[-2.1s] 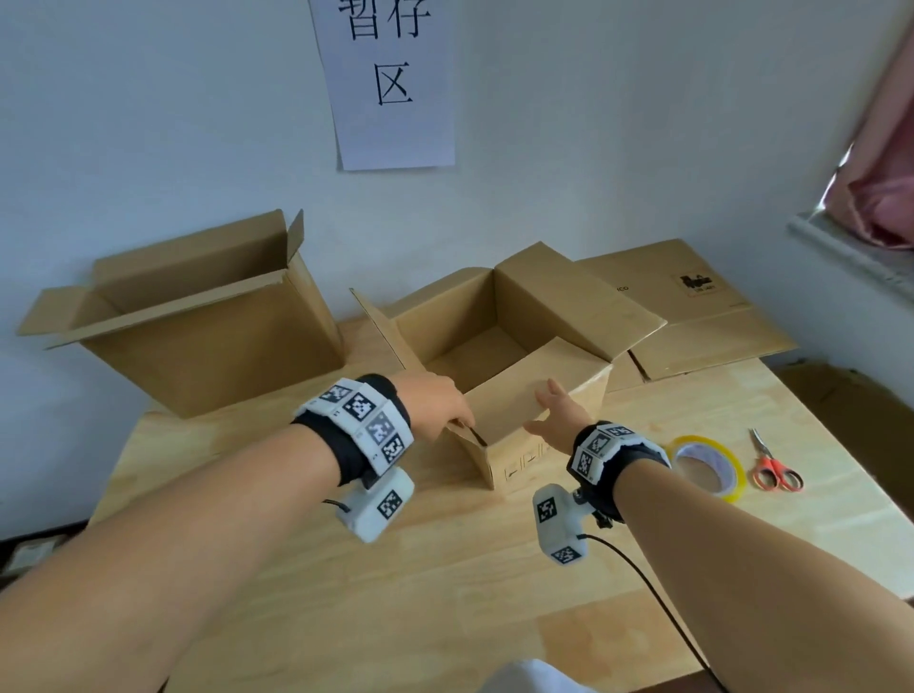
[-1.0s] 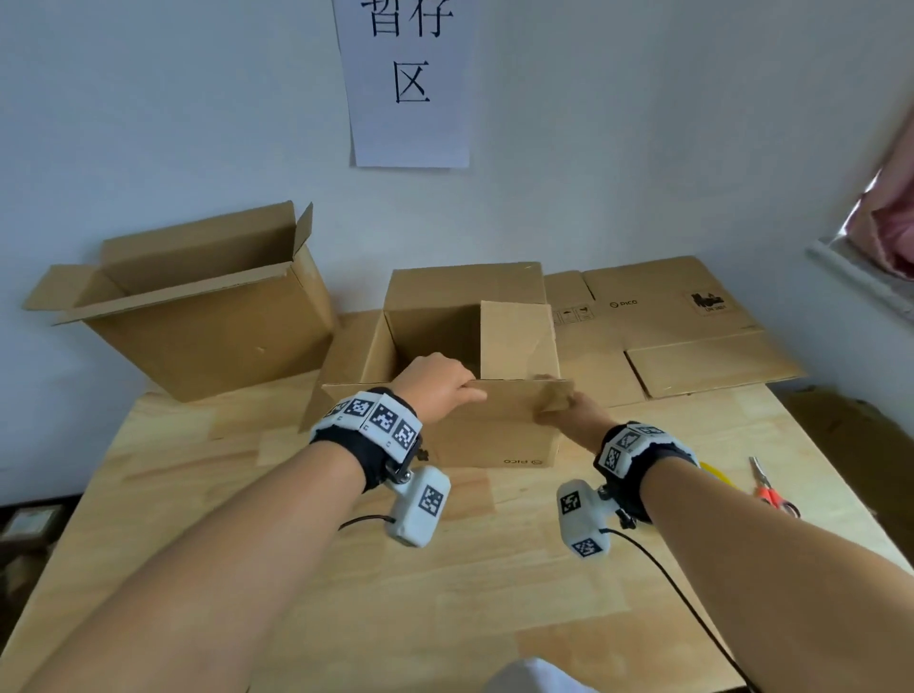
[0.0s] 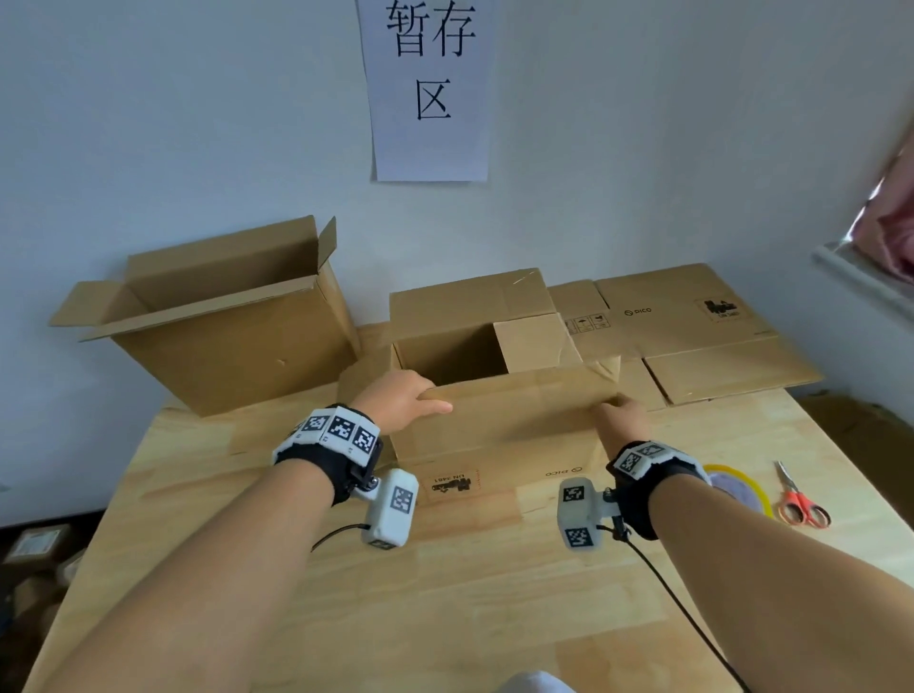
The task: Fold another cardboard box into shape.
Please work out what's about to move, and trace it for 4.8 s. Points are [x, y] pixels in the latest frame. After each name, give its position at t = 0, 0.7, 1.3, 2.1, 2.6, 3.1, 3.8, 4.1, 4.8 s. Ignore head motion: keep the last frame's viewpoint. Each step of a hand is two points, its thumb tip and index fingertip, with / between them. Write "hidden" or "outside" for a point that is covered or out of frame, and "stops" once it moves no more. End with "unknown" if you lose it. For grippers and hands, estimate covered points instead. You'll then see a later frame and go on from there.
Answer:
left hand: [452, 402]/[418, 416] [362, 436]/[351, 446] [350, 369]/[366, 351] [443, 403]/[423, 338] [409, 403]/[413, 405] [410, 407]/[386, 436] [407, 392]/[389, 398] [409, 391]/[390, 397] [401, 406]/[394, 365]
right hand: [600, 417]/[593, 403] [593, 417]/[613, 408] [587, 420]/[596, 413] [595, 429]/[593, 434] [601, 434]/[589, 450] [587, 424]/[575, 419] [569, 363]/[581, 380] [573, 358]/[575, 376] [577, 389]/[594, 390]

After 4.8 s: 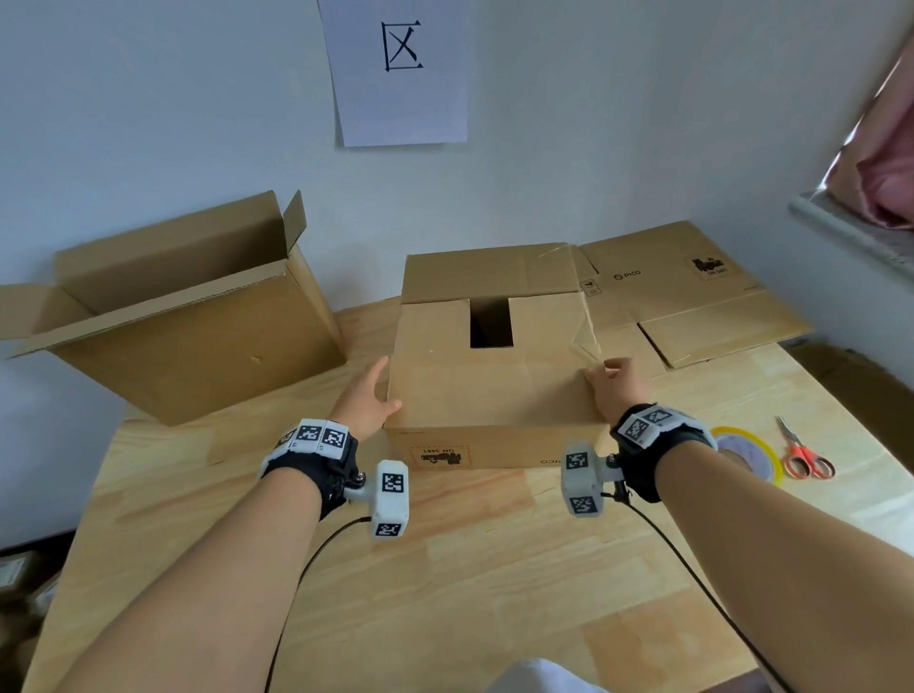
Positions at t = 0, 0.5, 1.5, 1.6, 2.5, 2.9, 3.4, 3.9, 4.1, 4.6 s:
small brown cardboard box: [494, 369] [491, 378] [493, 385] [492, 386] [492, 384] [492, 385] [493, 394] [500, 392] stops
left hand: [400, 400]/[387, 355] [413, 412]/[408, 386] [400, 388]/[397, 393] [398, 389]/[396, 394] [384, 352]/[392, 346] [396, 285]/[386, 309] [415, 361]/[420, 346] [439, 388]/[424, 360] stops
right hand: [587, 366]/[603, 365] [523, 392]/[537, 357] [484, 416]/[533, 371] [487, 415]/[534, 368] [481, 421]/[529, 365] [478, 418]/[529, 364] [475, 418]/[527, 362] [558, 388]/[568, 352] [585, 361]/[609, 329] [574, 360]/[581, 332]

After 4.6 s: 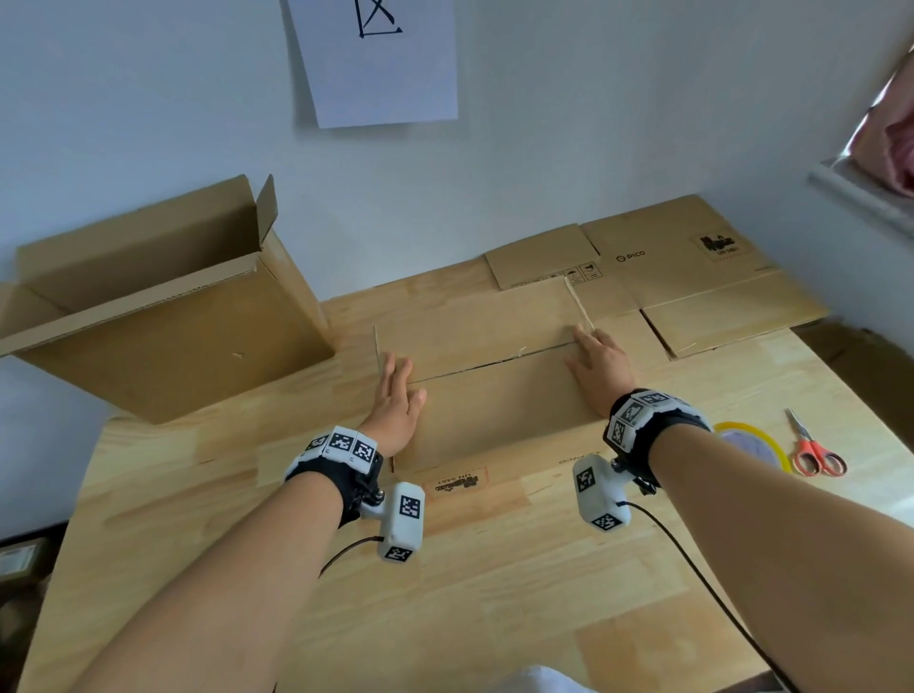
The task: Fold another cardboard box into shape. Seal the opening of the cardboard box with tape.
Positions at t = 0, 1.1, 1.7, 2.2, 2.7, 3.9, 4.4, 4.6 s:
small brown cardboard box: [488, 389] [491, 395] [494, 394] [493, 396] [487, 393] [514, 387] [519, 387] [509, 388]
yellow roll of packing tape: [750, 447] [750, 447] [750, 447] [750, 447] [750, 447] [750, 447] [762, 450] [733, 404]
left hand: [424, 391]/[409, 361] [420, 387]/[409, 358] [495, 468]/[467, 364] [498, 463]/[467, 363] [487, 462]/[466, 363] [597, 454]/[547, 357] stops
right hand: [569, 357]/[576, 325] [583, 369]/[578, 335] [581, 364]/[582, 334] [579, 371]/[581, 336] [590, 396]/[579, 351] [722, 410]/[738, 398] [741, 449]/[734, 403] [752, 389]/[748, 363]

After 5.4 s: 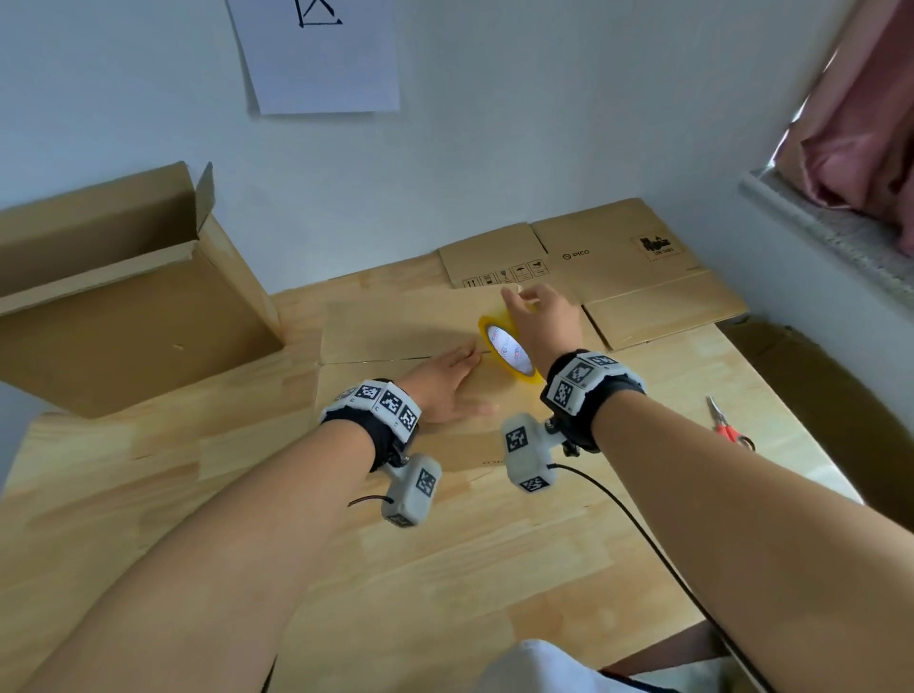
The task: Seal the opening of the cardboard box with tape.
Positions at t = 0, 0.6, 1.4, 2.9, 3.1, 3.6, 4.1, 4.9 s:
small brown cardboard box: [436, 374] [422, 381] [419, 437] [418, 458] stops
yellow roll of packing tape: [511, 349] [489, 348] [478, 410] [452, 414] stops
left hand: [490, 408]/[475, 348] [391, 370]/[384, 326] [380, 428]/[377, 377] [417, 371]/[445, 352] [422, 360]/[446, 348] [436, 365]/[437, 366] [434, 358]/[438, 369] [434, 350]/[433, 359]
right hand: [507, 285]/[515, 297] [496, 287]/[512, 301] [472, 350]/[494, 359] [465, 331]/[468, 357] [471, 335]/[477, 359] [470, 339]/[471, 353] [470, 334]/[472, 357] [463, 333]/[469, 357]

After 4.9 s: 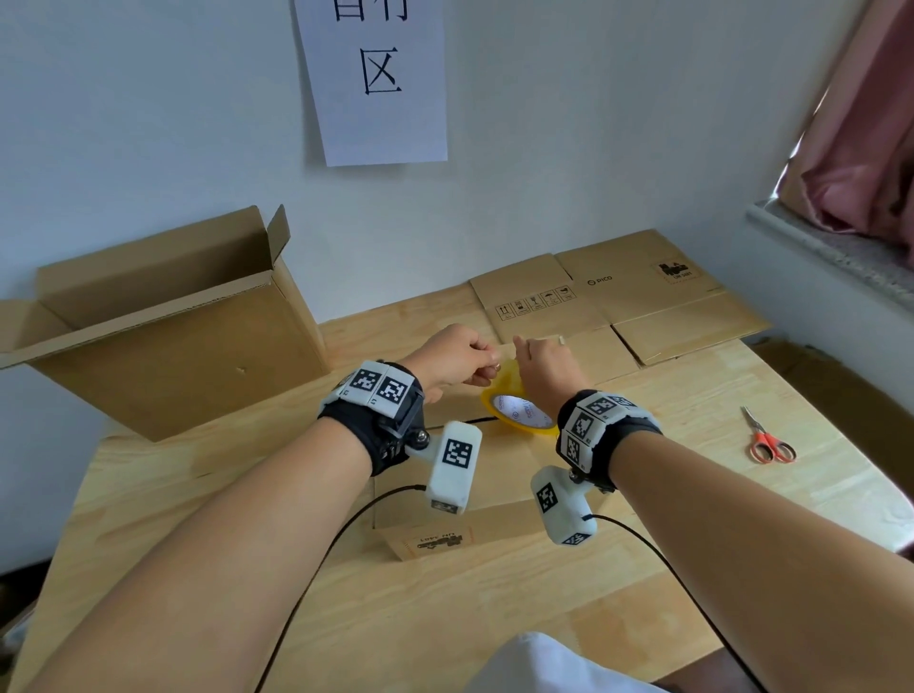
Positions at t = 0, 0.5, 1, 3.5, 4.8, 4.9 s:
small brown cardboard box: [486, 451] [486, 451] [486, 451] [459, 419] [464, 425] [467, 424]
yellow roll of packing tape: [523, 404] [521, 399] [513, 403] hidden [529, 346] [528, 344]
left hand: [496, 353]/[497, 361] [503, 345]/[505, 351] [470, 351]/[473, 356] [403, 483]/[399, 387] [402, 413]/[367, 394] [396, 414]/[365, 395]
right hand: [518, 340]/[520, 365] [521, 337]/[517, 342] [481, 354]/[483, 360] [466, 345]/[473, 341] [483, 360]/[479, 344] [484, 359]/[478, 343]

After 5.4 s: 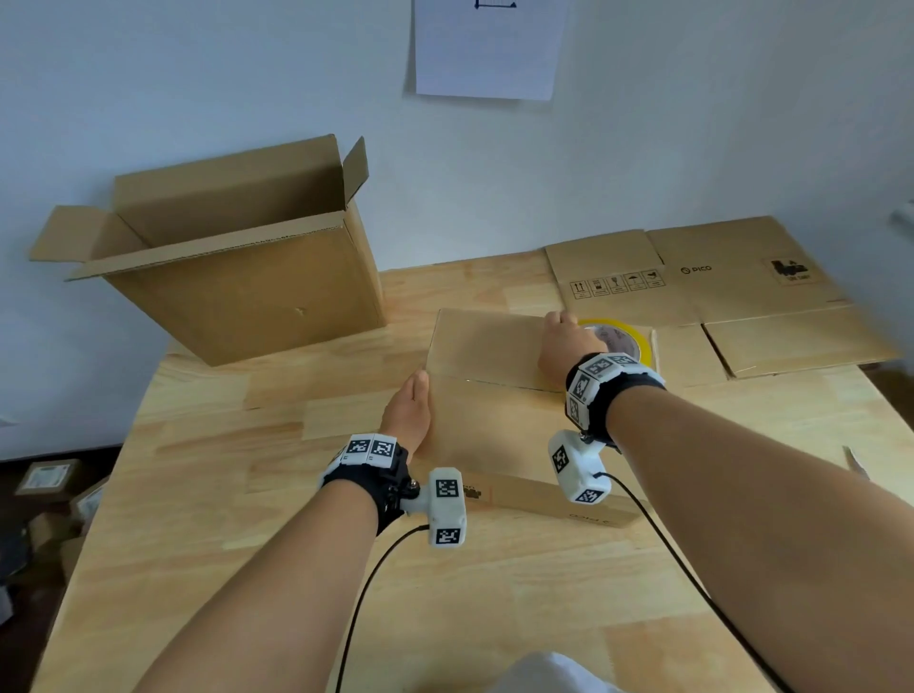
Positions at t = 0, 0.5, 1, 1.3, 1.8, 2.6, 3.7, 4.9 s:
yellow roll of packing tape: [615, 344] [614, 346] [614, 347] [557, 341] [501, 366] [492, 377] [484, 375] [465, 368]
left hand: [422, 371]/[425, 366] [427, 365]/[428, 369] [427, 363]/[425, 361] [426, 363]/[424, 356] [425, 362]/[426, 353] [430, 359]/[428, 355] [440, 341]/[436, 344] [400, 298]/[401, 306]
right hand: [564, 349]/[557, 327] [563, 351]/[557, 330] [564, 351]/[555, 331] [520, 303]/[525, 312] [468, 315]/[469, 322] [449, 330]/[455, 338] [451, 314]/[457, 319] [432, 314]/[437, 323]

